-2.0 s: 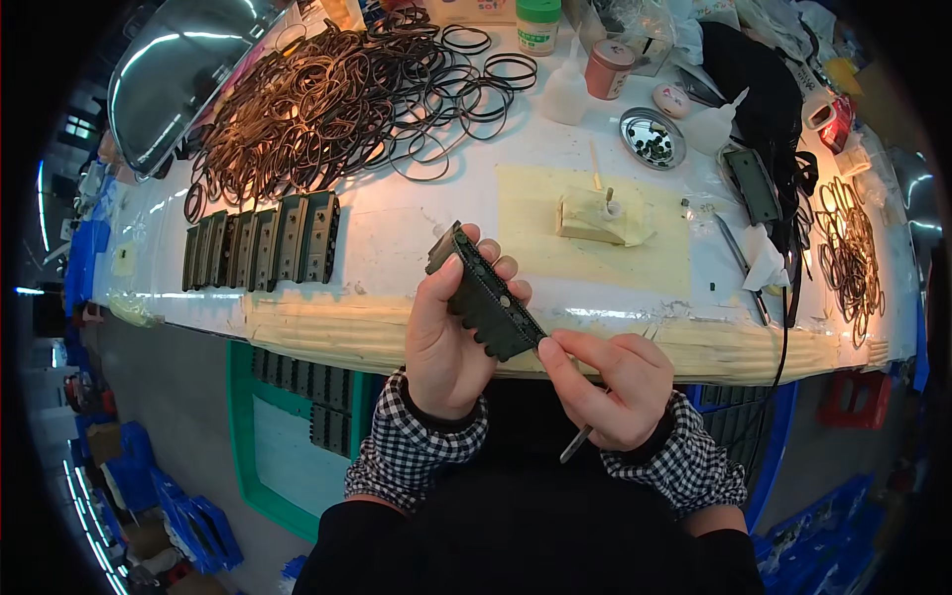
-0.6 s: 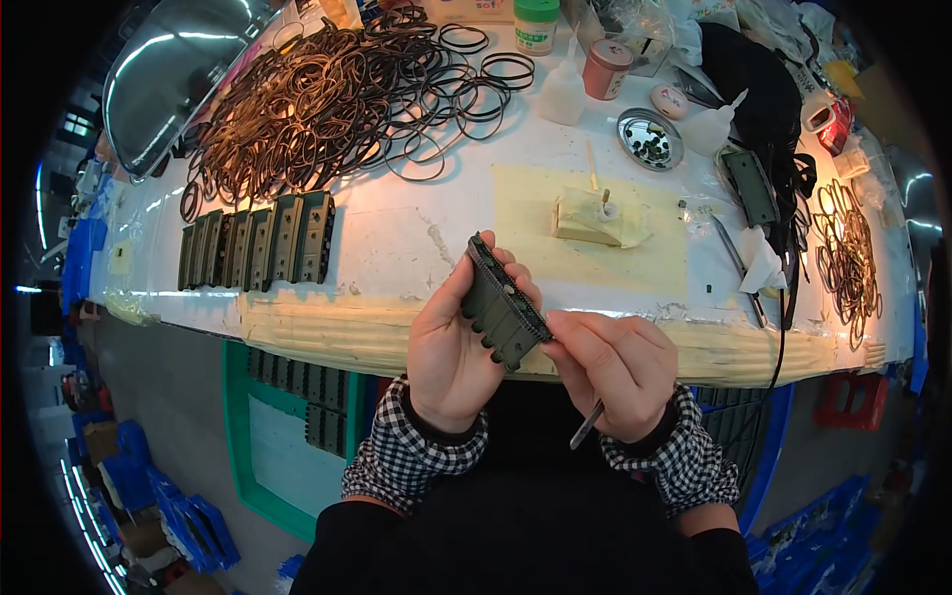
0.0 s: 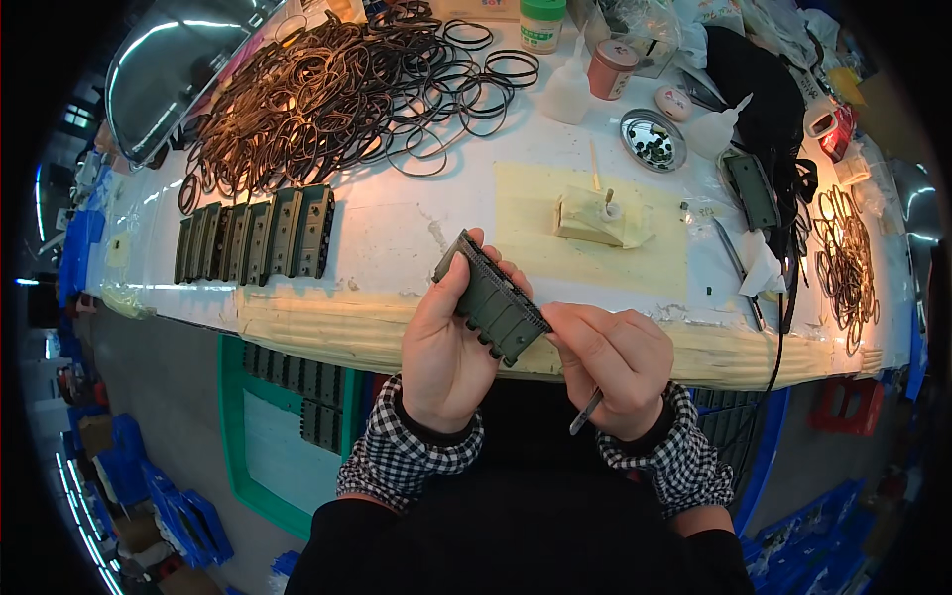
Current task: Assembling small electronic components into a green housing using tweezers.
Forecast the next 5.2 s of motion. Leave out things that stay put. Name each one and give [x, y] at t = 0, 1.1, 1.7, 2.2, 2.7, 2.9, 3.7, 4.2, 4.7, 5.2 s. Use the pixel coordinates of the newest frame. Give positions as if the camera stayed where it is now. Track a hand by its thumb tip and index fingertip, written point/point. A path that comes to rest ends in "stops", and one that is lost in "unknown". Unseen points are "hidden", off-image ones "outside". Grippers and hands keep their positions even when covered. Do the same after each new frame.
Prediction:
dark green plastic housing: [492, 300] [508, 298] [510, 298] [506, 307] [523, 359] [524, 360] [519, 361] [519, 360] [524, 365] [527, 318]
metal tweezers: [589, 408] [633, 304] [626, 320] [636, 343] [634, 381] [625, 393] [626, 403] [646, 386] [645, 387] [642, 371]
left hand: [450, 264]/[477, 232] [523, 314]/[520, 271] [522, 315]/[522, 269] [532, 321]/[530, 283] [539, 349]/[549, 319] [544, 353]/[551, 316] [491, 311]/[525, 331] [489, 289]/[525, 299] [491, 293]/[537, 293] [531, 324]/[534, 264]
right hand: [557, 338]/[556, 309] [547, 301]/[546, 292] [550, 309]/[557, 305] [554, 326]/[562, 311] [560, 356]/[573, 347] [560, 355]/[573, 347] [547, 368]/[555, 348] [565, 346]/[566, 340] [562, 350]/[566, 342] [569, 335]/[575, 324]

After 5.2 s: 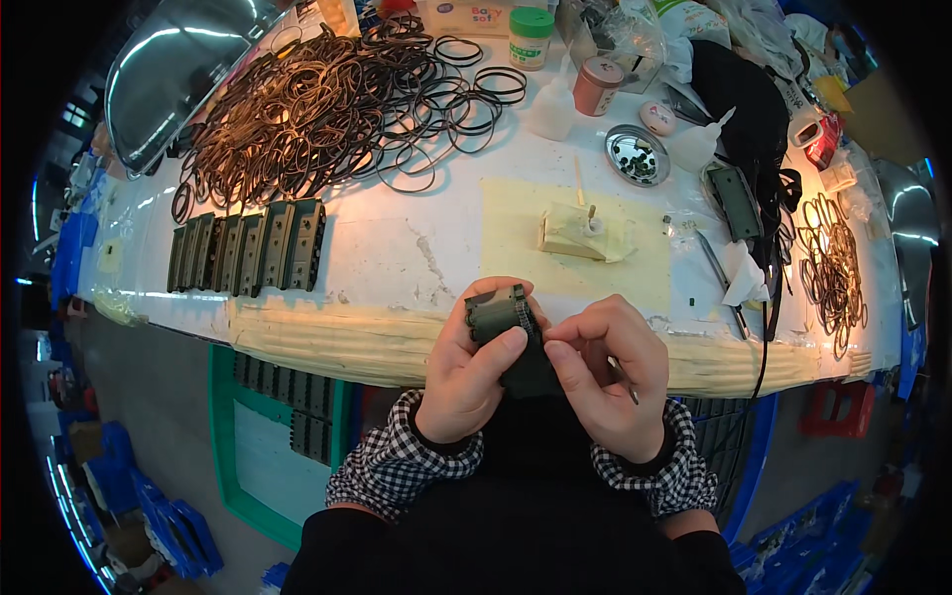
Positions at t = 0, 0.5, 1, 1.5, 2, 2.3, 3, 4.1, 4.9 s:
dark green plastic housing: [512, 330] [504, 330] [505, 329] [519, 366] [512, 372] [504, 368] [494, 318] [495, 362] [495, 362]
metal tweezers: [625, 381] [609, 375] [594, 396] [630, 385] [626, 385] [626, 385] [629, 377] stops
left hand: [516, 336]/[519, 278] [529, 345]/[517, 290] [523, 346]/[522, 291] [492, 336]/[539, 288] [482, 334]/[544, 287] [479, 330]/[533, 281] [514, 336]/[507, 262] [461, 325]/[535, 272] [459, 313]/[534, 274]

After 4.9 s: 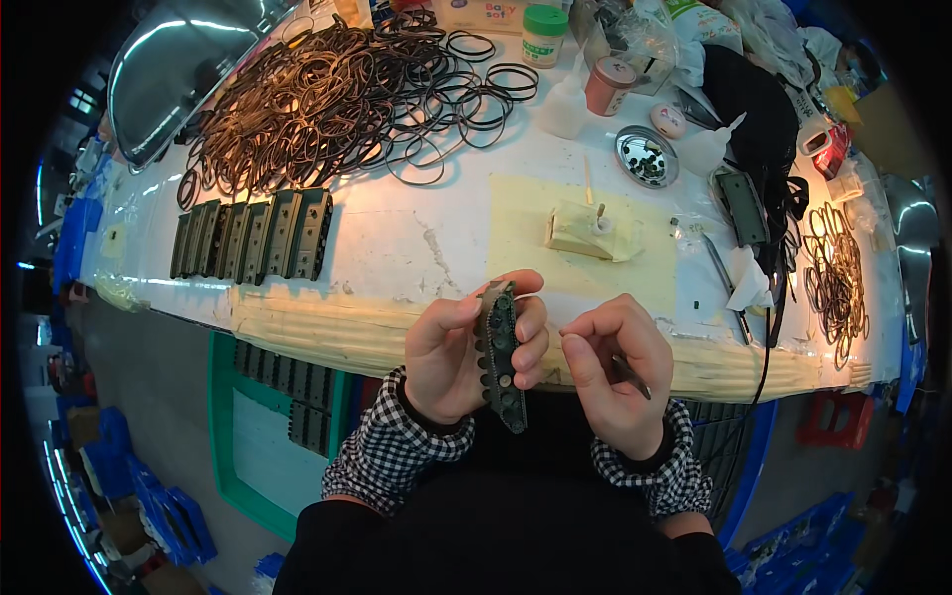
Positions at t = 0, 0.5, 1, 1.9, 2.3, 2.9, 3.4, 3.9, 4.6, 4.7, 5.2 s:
dark green plastic housing: [500, 357] [504, 314] [493, 318] [369, 270] [374, 273] [378, 267] [390, 344] [437, 350] [431, 312] [437, 344] [471, 373]
metal tweezers: [631, 376] [633, 375] [631, 375] hidden hidden outside [581, 326] [641, 302] [657, 286] [659, 283] [668, 275]
black rubber track loop: hidden hidden hidden hidden hidden outside [483, 305] [530, 319] [563, 276] [552, 265] [558, 274]
left hand: [466, 307]/[541, 271] [516, 321]/[520, 259] [490, 295]/[500, 253] [340, 255]/[361, 223] [346, 257]/[367, 226] [348, 250]/[375, 214] [366, 338]/[429, 280] [412, 346]/[498, 280] [431, 320]/[469, 245] [428, 368]/[483, 296] [464, 400]/[522, 331]
right hand: [565, 339]/[574, 336] [567, 338]/[575, 335] [565, 339]/[574, 336] [335, 99]/[337, 95] [345, 88]/[352, 84] outside [513, 287]/[515, 269] [556, 290]/[543, 265] [581, 267]/[563, 234] [580, 259]/[565, 229] [596, 236]/[576, 211]

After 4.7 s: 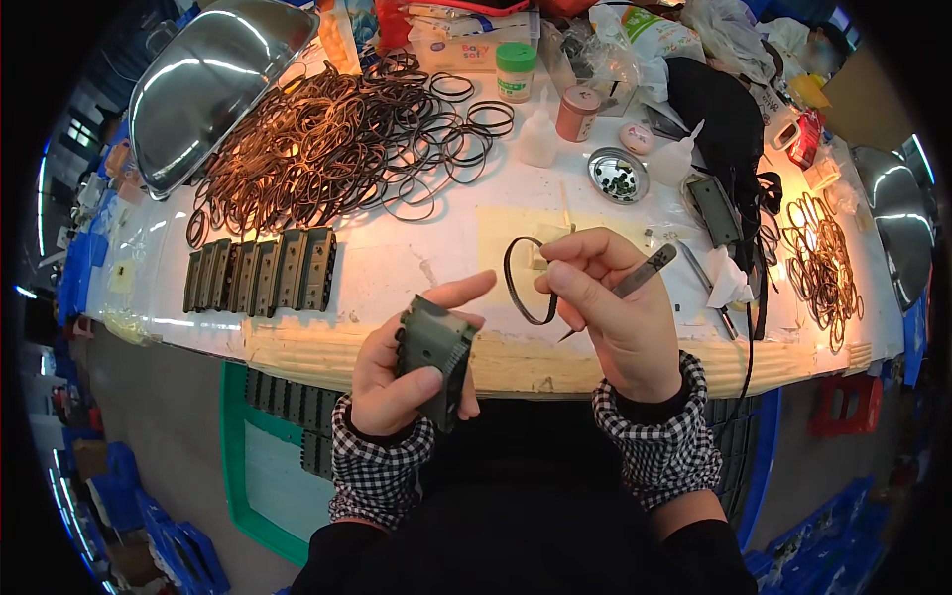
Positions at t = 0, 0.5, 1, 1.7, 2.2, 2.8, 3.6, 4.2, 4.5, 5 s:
dark green plastic housing: [434, 354] [467, 380] [457, 380] [432, 343] [481, 311] [475, 307] [480, 303] [496, 271] [504, 291] [497, 327]
metal tweezers: [626, 286] [635, 278] [640, 290] [605, 305] [590, 305] [581, 310] [582, 306] [521, 387] [528, 403] [587, 357]
black rubber track loop: [530, 280] [537, 288] [534, 290] [508, 304] [495, 277] [499, 277] [516, 267] [534, 253] [538, 267] [528, 322]
left hand: [427, 375]/[472, 311] [461, 403]/[510, 341] [447, 398]/[501, 335] [390, 309]/[464, 268] [497, 324]/[459, 244] [500, 318]/[448, 240] [508, 324]/[441, 244] [495, 308]/[477, 234] [492, 312]/[496, 245] [477, 297]/[508, 251]
right hand: [552, 272]/[540, 248] [566, 250]/[549, 232] [560, 271]/[553, 231] [541, 301]/[527, 315] [514, 294]/[510, 288] [511, 297]/[509, 294] [515, 298]/[523, 296] [502, 313]/[497, 277] [505, 326]/[500, 289] [531, 298]/[531, 271]

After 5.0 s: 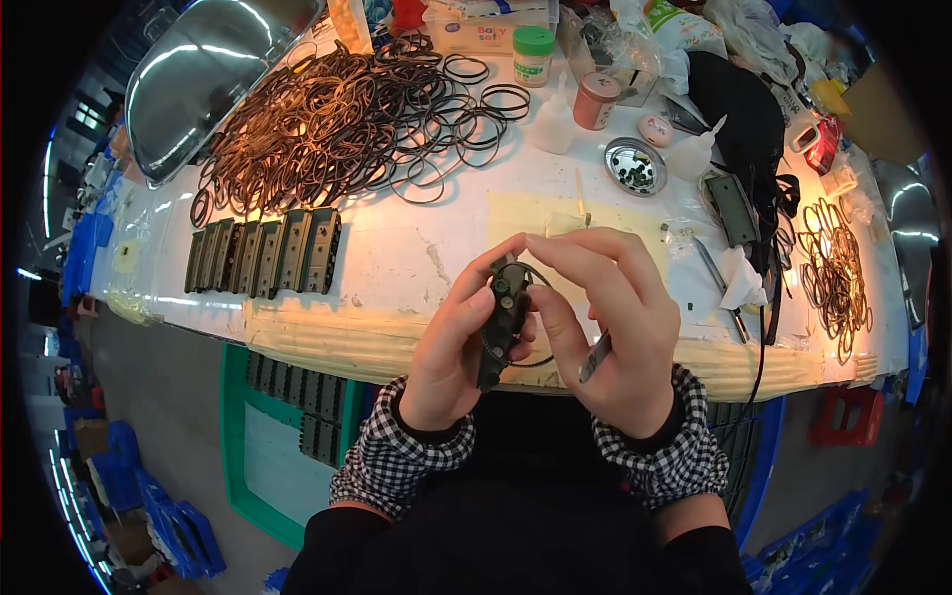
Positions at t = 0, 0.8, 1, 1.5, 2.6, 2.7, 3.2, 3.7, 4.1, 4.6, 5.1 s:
dark green plastic housing: [503, 318] [516, 343] [519, 342] [523, 334] [534, 319] [535, 320] [533, 321] [531, 331] [540, 329] stops
metal tweezers: [597, 356] [595, 365] [585, 369] [600, 361] [602, 375] [604, 375] [598, 379] [584, 393] [596, 384] stops
black rubber track loop: [535, 315] [546, 337] [544, 341] [544, 342] [549, 346] [549, 347] [547, 351] [550, 359] stops
left hand: [483, 287]/[517, 240] [515, 321]/[547, 275] [519, 322]/[547, 277] [518, 318]/[551, 282] [533, 323]/[551, 262] [532, 326]/[550, 264] [536, 335]/[548, 268] [546, 344]/[558, 277] [546, 340]/[561, 284] [543, 331]/[561, 281] [541, 340]/[556, 278]
right hand: [540, 290]/[541, 262] [551, 323]/[540, 297] [549, 326]/[540, 303] [551, 317]/[546, 290] [552, 310]/[559, 298] [553, 311]/[560, 300] [553, 314]/[557, 301] [553, 322]/[563, 317] stops

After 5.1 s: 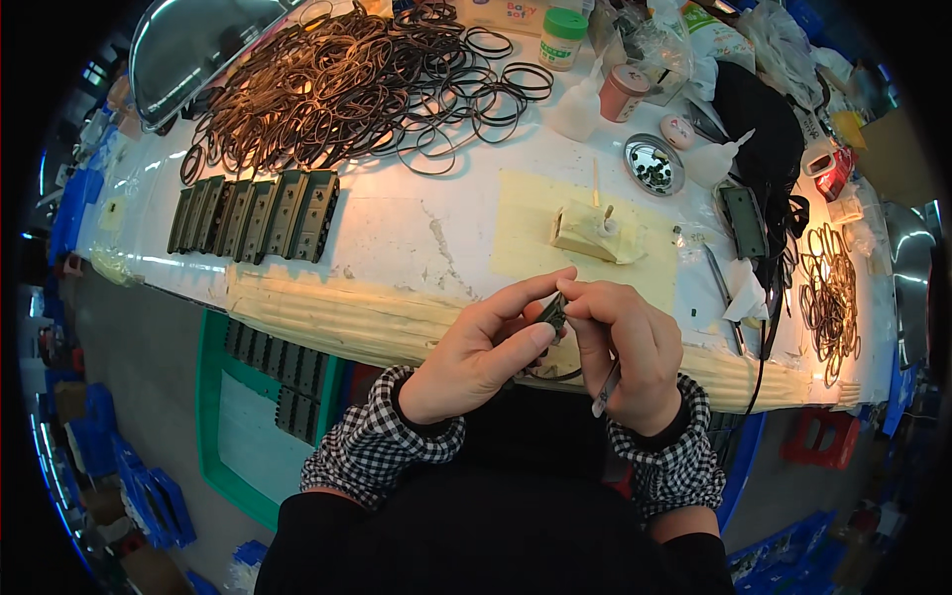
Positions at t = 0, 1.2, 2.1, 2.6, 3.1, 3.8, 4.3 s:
dark green plastic housing: [549, 317] [545, 309] [529, 331] stops
metal tweezers: [608, 385] [609, 375] [609, 341] [613, 324] [611, 321] [586, 351] [582, 351]
black rubber track loop: [558, 356] [555, 354] [567, 330] [569, 320] [564, 336] [550, 352] [549, 358]
left hand: [547, 332]/[568, 268] [537, 317]/[555, 264] [533, 298]/[537, 252] [531, 302]/[539, 260] [541, 315]/[550, 266] [541, 318]/[552, 265] [543, 324]/[552, 257]
right hand: [569, 315]/[579, 305] [564, 314]/[572, 298] [562, 297]/[556, 281] [564, 288]/[557, 273] [562, 289]/[561, 278] [564, 289]/[569, 282] [567, 289]/[570, 281]

